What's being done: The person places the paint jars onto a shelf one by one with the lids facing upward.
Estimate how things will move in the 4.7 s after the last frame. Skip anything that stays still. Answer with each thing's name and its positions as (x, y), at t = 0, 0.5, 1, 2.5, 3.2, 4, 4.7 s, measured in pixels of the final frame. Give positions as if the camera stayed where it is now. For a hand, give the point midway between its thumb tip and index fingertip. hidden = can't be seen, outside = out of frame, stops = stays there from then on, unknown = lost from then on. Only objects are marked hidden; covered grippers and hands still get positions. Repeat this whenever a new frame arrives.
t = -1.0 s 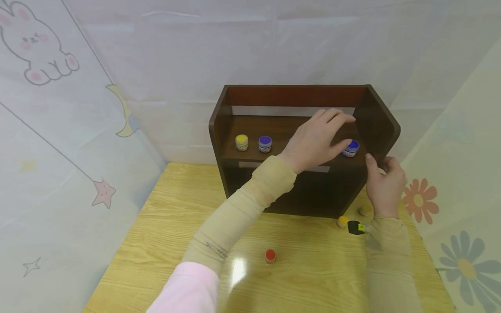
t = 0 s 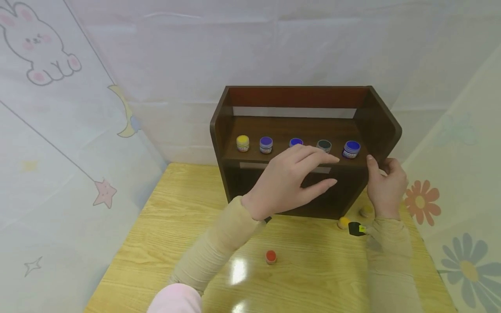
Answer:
left hand: (342, 172) (324, 207) (299, 220) (281, 258) (279, 260) (280, 262) (279, 258)

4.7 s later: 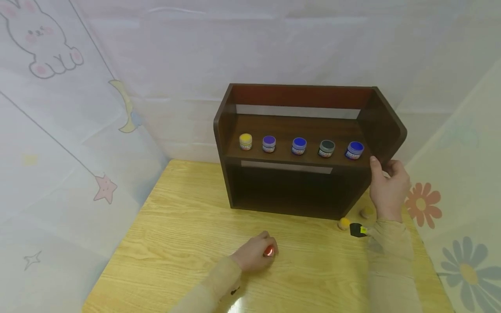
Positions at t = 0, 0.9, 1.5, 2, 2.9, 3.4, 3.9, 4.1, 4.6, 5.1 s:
red paint jar: (269, 251) (262, 241) (256, 230) (247, 209) (249, 195) stops
left hand: (279, 257) (272, 244) (267, 233) (256, 210) (255, 195) (256, 197) (256, 200) (256, 200) (260, 193) (263, 182)

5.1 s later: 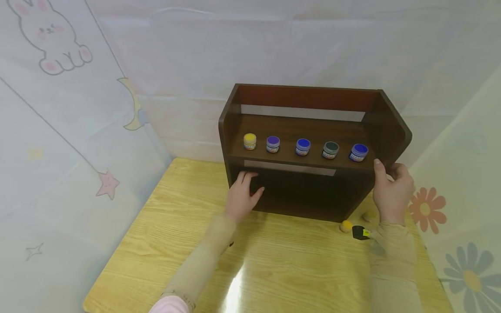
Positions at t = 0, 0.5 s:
left hand: (265, 182) (250, 164)

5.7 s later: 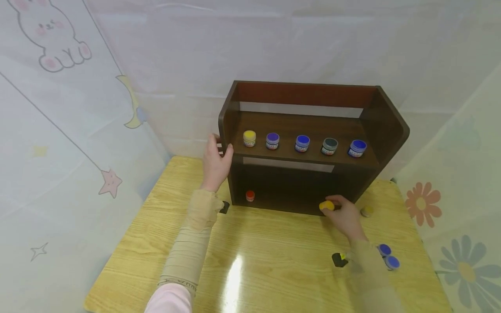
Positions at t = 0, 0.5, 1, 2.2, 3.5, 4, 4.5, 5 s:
orange-yellow paint jar: (326, 207) (305, 204) (288, 199) (271, 194) (265, 198) stops
right hand: (330, 205) (309, 204) (294, 198) (276, 193) (270, 198) (272, 196) (276, 188) (281, 182)

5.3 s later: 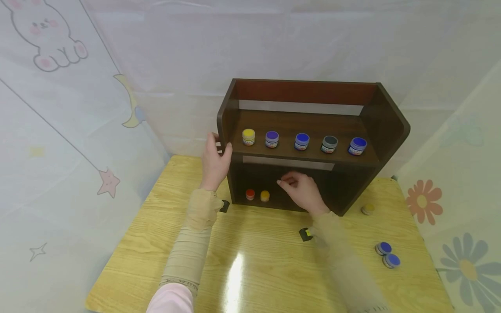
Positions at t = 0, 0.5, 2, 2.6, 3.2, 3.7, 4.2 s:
right hand: (285, 181) (304, 183) (422, 218) (400, 245) (394, 256) (389, 263) (386, 261)

